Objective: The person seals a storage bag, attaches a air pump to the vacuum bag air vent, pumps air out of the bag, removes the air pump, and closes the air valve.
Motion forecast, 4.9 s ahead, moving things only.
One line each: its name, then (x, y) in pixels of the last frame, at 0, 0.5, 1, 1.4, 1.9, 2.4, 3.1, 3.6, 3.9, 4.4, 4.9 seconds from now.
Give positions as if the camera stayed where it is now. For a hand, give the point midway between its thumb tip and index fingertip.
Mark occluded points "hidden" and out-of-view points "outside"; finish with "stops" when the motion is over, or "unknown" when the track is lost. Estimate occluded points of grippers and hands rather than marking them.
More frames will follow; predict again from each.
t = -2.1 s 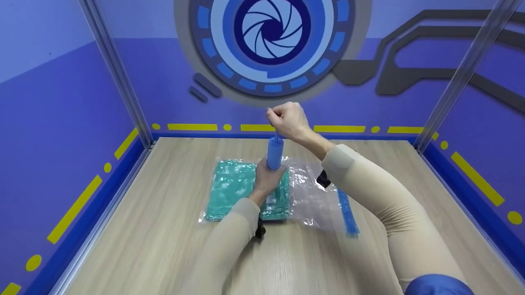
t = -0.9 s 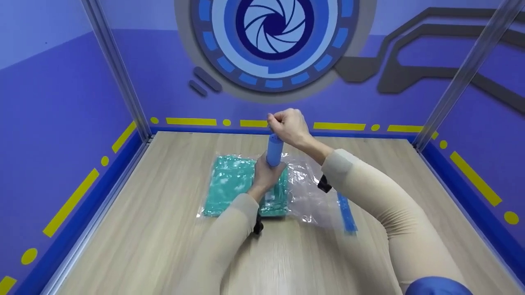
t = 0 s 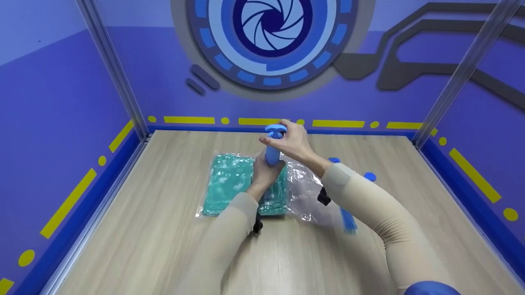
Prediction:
left hand: (283, 160) (282, 162) (277, 171) (274, 178) unknown
right hand: (269, 139) (270, 152) (270, 151) (270, 152) (268, 151) (269, 156) (269, 151) (271, 160) (270, 153) stops

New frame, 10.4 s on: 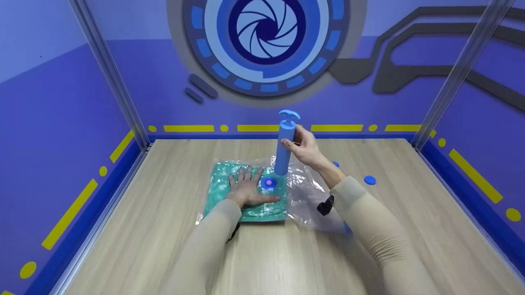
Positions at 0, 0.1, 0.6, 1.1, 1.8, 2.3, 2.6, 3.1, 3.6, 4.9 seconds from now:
light blue hand air pump: (284, 146) (287, 145) (305, 143) (326, 142) (359, 146) (386, 151) (399, 151) (408, 153) stops
right hand: (285, 138) (288, 137) (306, 135) (327, 134) (361, 138) (390, 141) (403, 142) (414, 144) (414, 145) (402, 172)

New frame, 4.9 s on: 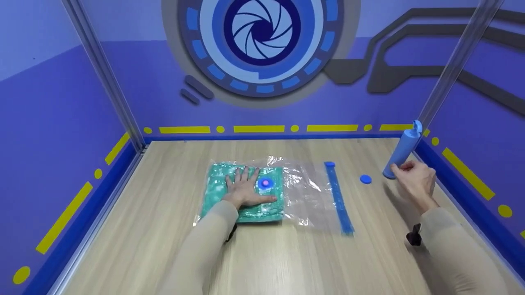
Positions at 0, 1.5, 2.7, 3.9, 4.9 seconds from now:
round blue valve cap: (366, 179) (364, 177) (352, 170) (312, 168) (278, 178)
right hand: (397, 171) (365, 181) (353, 173) (313, 173) (280, 183)

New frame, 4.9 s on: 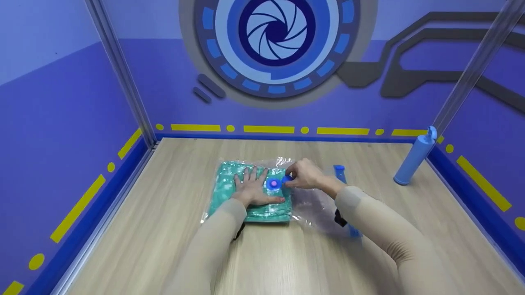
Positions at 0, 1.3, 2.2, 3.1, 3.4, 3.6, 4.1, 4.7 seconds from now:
round blue valve cap: (286, 179) (273, 184) stops
right hand: (288, 184) (278, 188) stops

